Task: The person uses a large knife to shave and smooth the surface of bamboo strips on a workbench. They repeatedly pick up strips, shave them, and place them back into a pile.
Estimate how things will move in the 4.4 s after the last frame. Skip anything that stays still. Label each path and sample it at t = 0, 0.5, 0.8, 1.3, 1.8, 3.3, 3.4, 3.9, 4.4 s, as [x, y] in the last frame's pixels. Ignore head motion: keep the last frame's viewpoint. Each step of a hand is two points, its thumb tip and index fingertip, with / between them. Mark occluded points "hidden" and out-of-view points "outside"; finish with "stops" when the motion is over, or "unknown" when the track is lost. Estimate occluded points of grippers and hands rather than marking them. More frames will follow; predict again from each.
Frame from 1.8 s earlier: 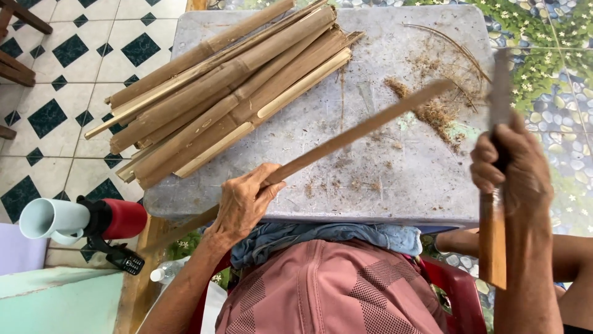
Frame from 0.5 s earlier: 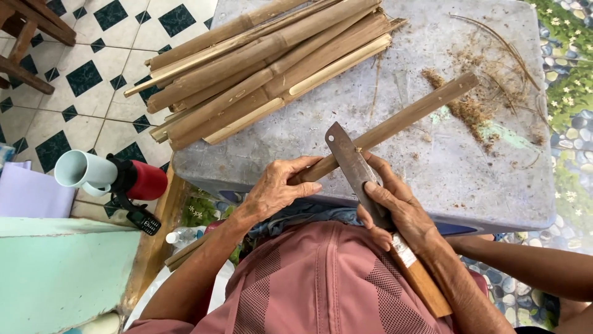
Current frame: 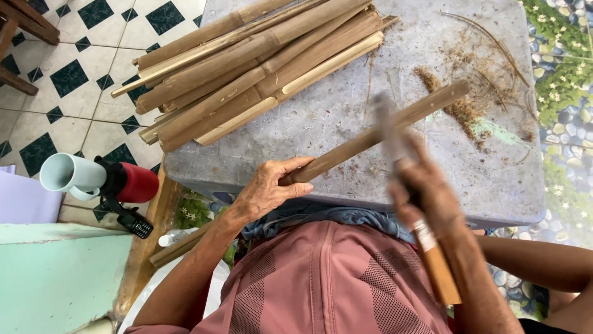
large knife with wooden handle: [414, 199] [449, 187] [443, 187] [418, 200] [421, 192] [456, 182] [450, 186] [413, 202] [458, 187]
narrow bamboo strip: [313, 169] [309, 168] [304, 168] [309, 163] [332, 147] [316, 162] [315, 165] [313, 158] [292, 148]
left hand: [312, 183]/[316, 156] [312, 181]/[313, 156] [311, 180]/[310, 154] [308, 173]/[314, 146] [289, 169]/[302, 142] [310, 176]/[306, 160] [312, 177]/[308, 158] [309, 171]/[309, 150] [294, 164]/[286, 142]
right hand: [406, 166]/[409, 131] [455, 148]/[477, 108] [448, 148]/[472, 108] [411, 162]/[415, 124] [415, 156]/[412, 122] [459, 147]/[469, 115] [454, 147]/[460, 113] [403, 163]/[408, 129] [471, 142]/[463, 119]

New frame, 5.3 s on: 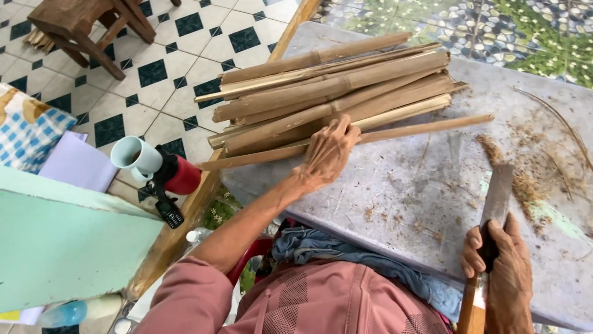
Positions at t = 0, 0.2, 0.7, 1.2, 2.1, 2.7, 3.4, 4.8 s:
large knife with wooden handle: [486, 250] [487, 249] [485, 250] [483, 250] [485, 241] [486, 219] [485, 213] [483, 225]
wide bamboo strip: [332, 87] [332, 87] [336, 86] [328, 89] [351, 120] stops
thin pale bamboo stick: [315, 72] [315, 72] [315, 72] [315, 72] [315, 72] [315, 72] [326, 66] [327, 67]
left hand: [359, 137]/[350, 139] [359, 135]/[353, 131] [325, 102]/[319, 83] [317, 110]/[306, 86] [307, 105]/[302, 91] [241, 64]/[241, 59] [225, 85]/[211, 71] [273, 51]/[271, 57]
right hand: [489, 223]/[489, 207] [489, 222]/[489, 203] [487, 223]/[486, 211] [485, 221]/[485, 210] [485, 222]/[486, 217] [483, 222]/[482, 202] [482, 220]/[479, 201] [481, 220]/[481, 219]

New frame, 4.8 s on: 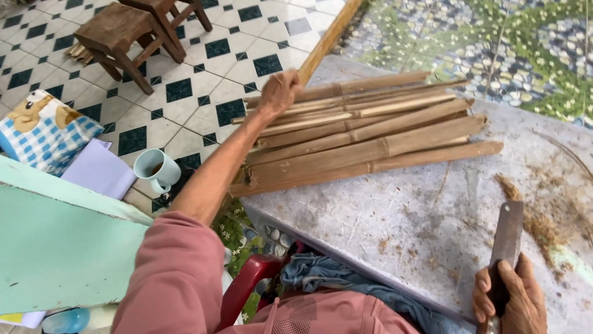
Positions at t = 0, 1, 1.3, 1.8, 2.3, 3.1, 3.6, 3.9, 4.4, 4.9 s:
large knife with wooden handle: [502, 267] [501, 268] [502, 268] [503, 252] [501, 250] [497, 261] [495, 260] [494, 257] [493, 262] [491, 265]
wide bamboo strip: [369, 150] [369, 150] [369, 150] [369, 150] [369, 150] [369, 150] [369, 150] [369, 150] [366, 160] [367, 164]
brown bamboo strip: [338, 89] [338, 90] [338, 89] [340, 88] [340, 88] [352, 116] stops
split bamboo strip with pale inside: [355, 135] [355, 135] [355, 135] [355, 135] [355, 135] [355, 135] [355, 135] [349, 141] [353, 147] [352, 146]
left hand: [298, 82]/[296, 87] [325, 103]/[317, 102] [324, 101]/[324, 99] [291, 84]/[295, 81] [294, 94]/[291, 88] [303, 117]/[305, 113] [331, 183]/[327, 131] [328, 180]/[321, 141] [322, 184]/[326, 155] [320, 175]/[330, 147]
right hand: [500, 261]/[500, 260] [499, 262]/[499, 260] [499, 263]/[498, 258] [500, 262]/[498, 256] [496, 263]/[496, 250] [494, 264]/[494, 259] [492, 262]/[492, 256] [489, 259]/[490, 251] [490, 258]/[491, 256] [489, 259]/[488, 260]

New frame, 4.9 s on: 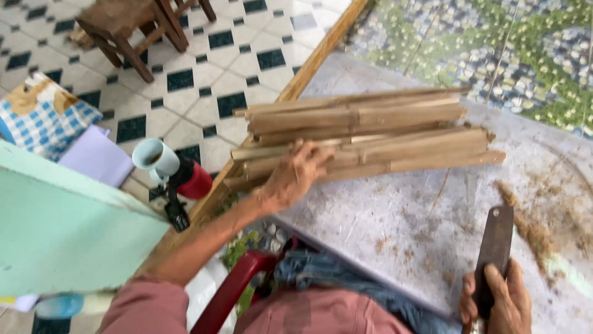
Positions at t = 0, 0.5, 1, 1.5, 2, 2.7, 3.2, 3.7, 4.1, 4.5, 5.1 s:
large knife with wooden handle: [491, 267] [489, 273] [489, 280] [487, 294] [487, 291] [488, 304] [488, 303] [489, 306] [516, 317] [493, 333] outside
wide bamboo strip: hidden [365, 150] [365, 150] [365, 150] [365, 150] [368, 158] [359, 160] [405, 177] [410, 234] [399, 245] [378, 247]
wide bamboo strip: [369, 159] [369, 159] [369, 159] [382, 172] [385, 190] stops
left hand: [323, 170]/[335, 142] [320, 139]/[319, 135] [333, 171]/[325, 159] [336, 185]/[334, 176] [329, 167]/[328, 148] [334, 169]/[328, 147] [327, 160]/[323, 151] [348, 187]/[344, 178] [338, 240]/[340, 219] [351, 256]/[354, 227] [335, 258]/[340, 230]
right hand: [489, 261]/[488, 262] [490, 264]/[490, 261] [489, 264]/[491, 266] [492, 264]/[492, 265] [491, 266]/[491, 261] [492, 266]/[491, 265] [494, 267]/[490, 256] [500, 269]/[493, 250] [521, 277]/[535, 232] [494, 294]/[517, 242] [532, 298]/[543, 238]

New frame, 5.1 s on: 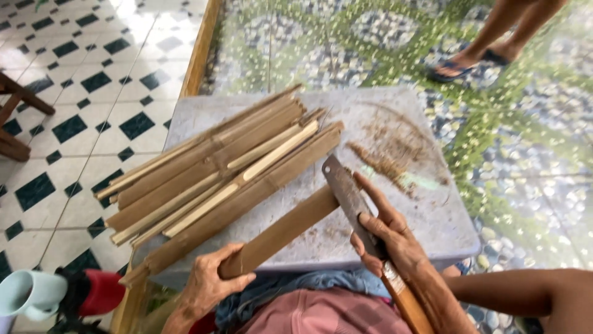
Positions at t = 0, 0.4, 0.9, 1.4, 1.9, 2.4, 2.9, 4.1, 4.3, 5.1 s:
large knife with wooden handle: [375, 246] [372, 237] [363, 252] [370, 248] [365, 252] [375, 238] [352, 266] [345, 260] [383, 236] [310, 225]
wide bamboo strip: [264, 245] [264, 239] [258, 248] [256, 250] [255, 248] [270, 231] [302, 203] [299, 208] [291, 212] [254, 134]
left hand: [252, 277]/[246, 249] [253, 272]/[248, 244] [250, 279]/[247, 253] [252, 281]/[250, 253] [251, 274]/[238, 244] [244, 271]/[232, 233] [259, 266]/[241, 243] [251, 250]/[242, 240] [244, 258]/[233, 248] [256, 228]/[247, 201]
right hand: [360, 217]/[356, 172] [363, 219]/[361, 178] [350, 227]/[355, 177] [356, 220]/[353, 178] [350, 225]/[359, 176] [363, 215]/[360, 190] [332, 237]/[328, 202] [325, 236]/[316, 205] [365, 209]/[357, 190] [310, 245]/[297, 189]

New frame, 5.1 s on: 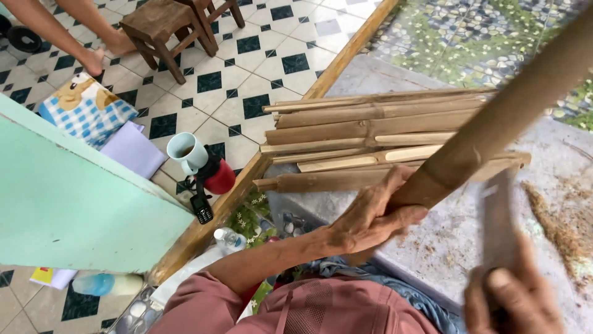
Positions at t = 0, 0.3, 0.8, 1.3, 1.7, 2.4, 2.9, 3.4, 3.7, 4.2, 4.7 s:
large knife with wooden handle: [498, 255] [474, 270] [525, 285] [510, 278] [504, 273] [508, 264] [519, 302] [461, 309] [449, 311] [472, 310] [536, 302]
wide bamboo strip: [491, 128] [445, 124] [392, 142] [412, 173] [421, 200] [418, 193] [430, 201] [444, 226] [434, 224] [446, 223] [445, 215]
left hand: [424, 219]/[421, 187] [437, 210]/[439, 171] [433, 179]/[421, 159] [434, 186]/[429, 179] [435, 225]/[443, 233] [394, 179]/[408, 180] [394, 204]/[405, 186] [402, 249]/[413, 213] [400, 246]/[408, 215] [399, 250]/[406, 219] [400, 250]/[403, 221]
right hand: [496, 276]/[496, 210] [472, 286]/[490, 228] [524, 292]/[559, 242] [508, 286]/[504, 242] [505, 276]/[508, 263] [505, 273]/[503, 244] [524, 269]/[528, 250] [451, 272]/[465, 230] [439, 271]/[447, 235] [455, 271]/[469, 228] [546, 265]/[531, 258]

